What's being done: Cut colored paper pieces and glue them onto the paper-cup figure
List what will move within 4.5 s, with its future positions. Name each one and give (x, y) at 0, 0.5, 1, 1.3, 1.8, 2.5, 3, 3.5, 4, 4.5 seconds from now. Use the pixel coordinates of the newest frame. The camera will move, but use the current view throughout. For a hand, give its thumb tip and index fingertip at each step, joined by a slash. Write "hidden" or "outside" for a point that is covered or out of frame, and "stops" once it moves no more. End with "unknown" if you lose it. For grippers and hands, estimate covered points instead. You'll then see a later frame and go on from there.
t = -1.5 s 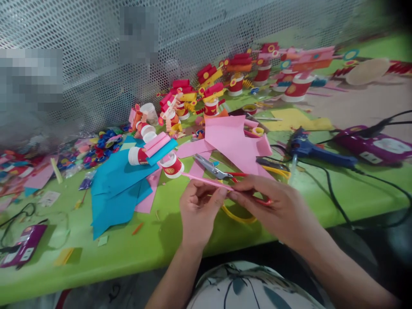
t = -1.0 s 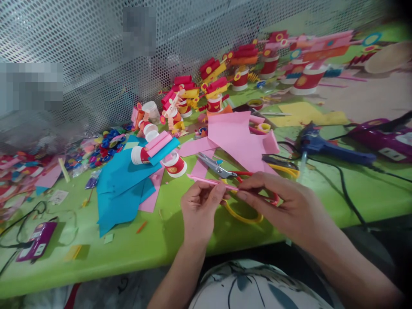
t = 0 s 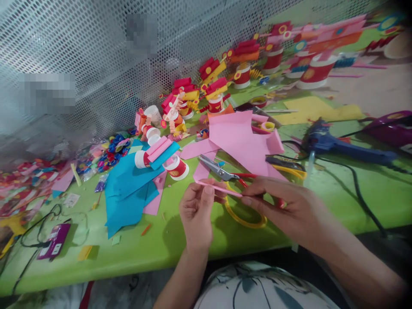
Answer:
thin rolled pink paper stick: (229, 191) (234, 189) (222, 187) (221, 187) (224, 189) (223, 187) (224, 188) (228, 191) (228, 189) (236, 196)
left hand: (208, 183)/(214, 186) (231, 188)/(233, 186) (223, 185)/(222, 182) (227, 187)/(225, 181) (234, 191)/(230, 180) (230, 189)/(227, 177) (230, 189)/(226, 176) (238, 193)/(228, 178) (235, 191)/(225, 177) (249, 205)/(237, 183)
right hand: (242, 195)/(243, 201) (245, 190)/(246, 198) (240, 190)/(243, 197) (238, 192)/(238, 190) (242, 187)/(243, 197) (245, 190)/(248, 201) (245, 195)/(244, 198) (240, 194)/(248, 205) (237, 195)/(247, 206) (233, 187)/(237, 198)

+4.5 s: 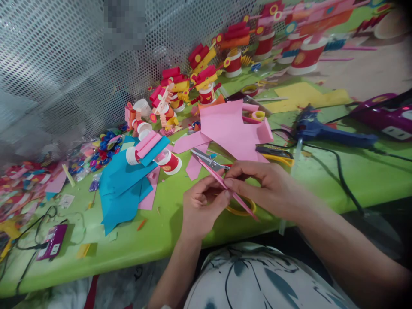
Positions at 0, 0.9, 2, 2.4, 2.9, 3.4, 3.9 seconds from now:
thin rolled pink paper stick: (225, 186) (223, 185) (215, 181) (215, 181) (215, 182) (214, 179) (212, 178)
blue hot glue gun: (324, 131) (324, 131) (315, 130) (314, 129) (347, 102) (319, 137) (251, 168)
left hand: (238, 194)/(227, 174) (229, 186)/(218, 185) (217, 181)/(210, 181) (218, 181)/(211, 181) (217, 180)/(211, 181) (221, 180)/(212, 179) (221, 180)/(209, 171)
right hand: (222, 178)/(227, 188) (232, 170)/(236, 177) (327, 134)/(331, 125) (325, 136)/(324, 126) (345, 117)/(354, 95) (305, 154)/(284, 158) (243, 186)/(256, 197)

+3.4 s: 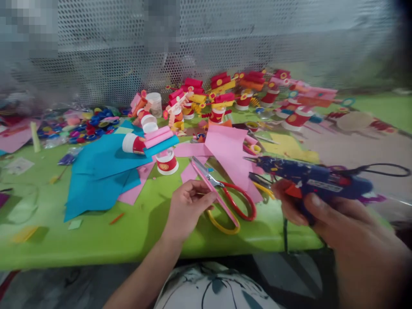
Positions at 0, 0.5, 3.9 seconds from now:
blue hot glue gun: (312, 182) (254, 190) hidden
left hand: (222, 193)/(210, 191) (221, 194)/(208, 182) (215, 193)/(204, 173)
right hand: (298, 192)/(276, 191) (241, 204)/(244, 217) unknown

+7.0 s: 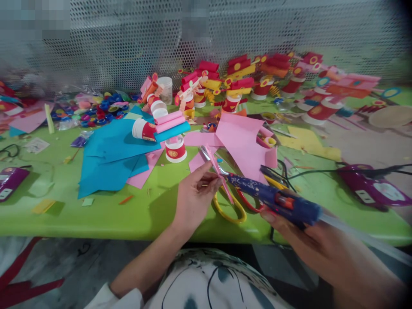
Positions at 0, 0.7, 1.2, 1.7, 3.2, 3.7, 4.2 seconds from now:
thin rolled pink paper stick: (220, 174) (218, 172) (216, 171) (215, 171) (210, 167) stops
blue hot glue gun: hidden (281, 205) (280, 206) (283, 210) (284, 211) (283, 206) (287, 211)
left hand: (230, 181)/(220, 163) (225, 177)/(217, 160) (221, 174)/(213, 157) (220, 174)/(212, 158) (217, 172)/(207, 156) stops

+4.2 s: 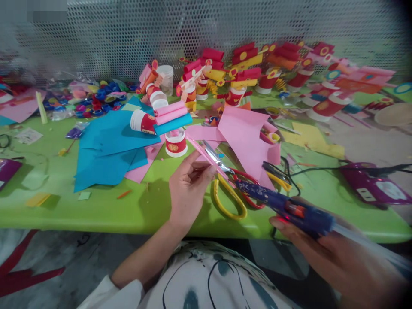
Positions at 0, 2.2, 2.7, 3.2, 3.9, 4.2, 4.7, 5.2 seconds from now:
thin rolled pink paper stick: (210, 161) (222, 170) (219, 167) (215, 164) (214, 166) (215, 166) (219, 151) (229, 151)
blue hot glue gun: (291, 209) hidden hidden (365, 184) (312, 156) (323, 160) stops
left hand: (219, 166)/(209, 150) (230, 175)/(220, 157) (226, 171)/(217, 154) (221, 171)/(211, 153) (220, 173)/(208, 155) (222, 170)/(208, 154) (230, 158)/(216, 144) (242, 155)/(229, 147)

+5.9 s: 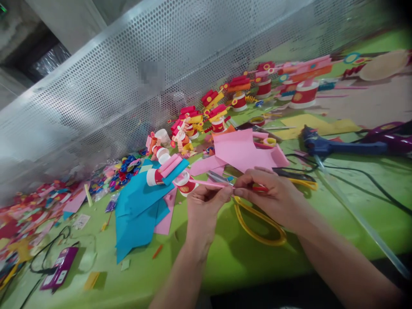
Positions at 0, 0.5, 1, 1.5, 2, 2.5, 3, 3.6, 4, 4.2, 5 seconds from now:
thin rolled pink paper stick: (225, 188) (223, 181) (223, 184) (223, 184) (224, 185) (223, 185) (224, 183) (223, 186) (221, 183) (219, 183) (212, 187)
left hand: (234, 185)/(228, 186) (222, 179)/(219, 183) (212, 178)/(212, 182) (207, 177)/(209, 180) (204, 178)/(207, 181) (206, 179)/(206, 183) (216, 180)/(214, 183) (234, 187)/(231, 185) (218, 182)/(216, 183) (220, 183)/(217, 181) (225, 187)/(220, 184)

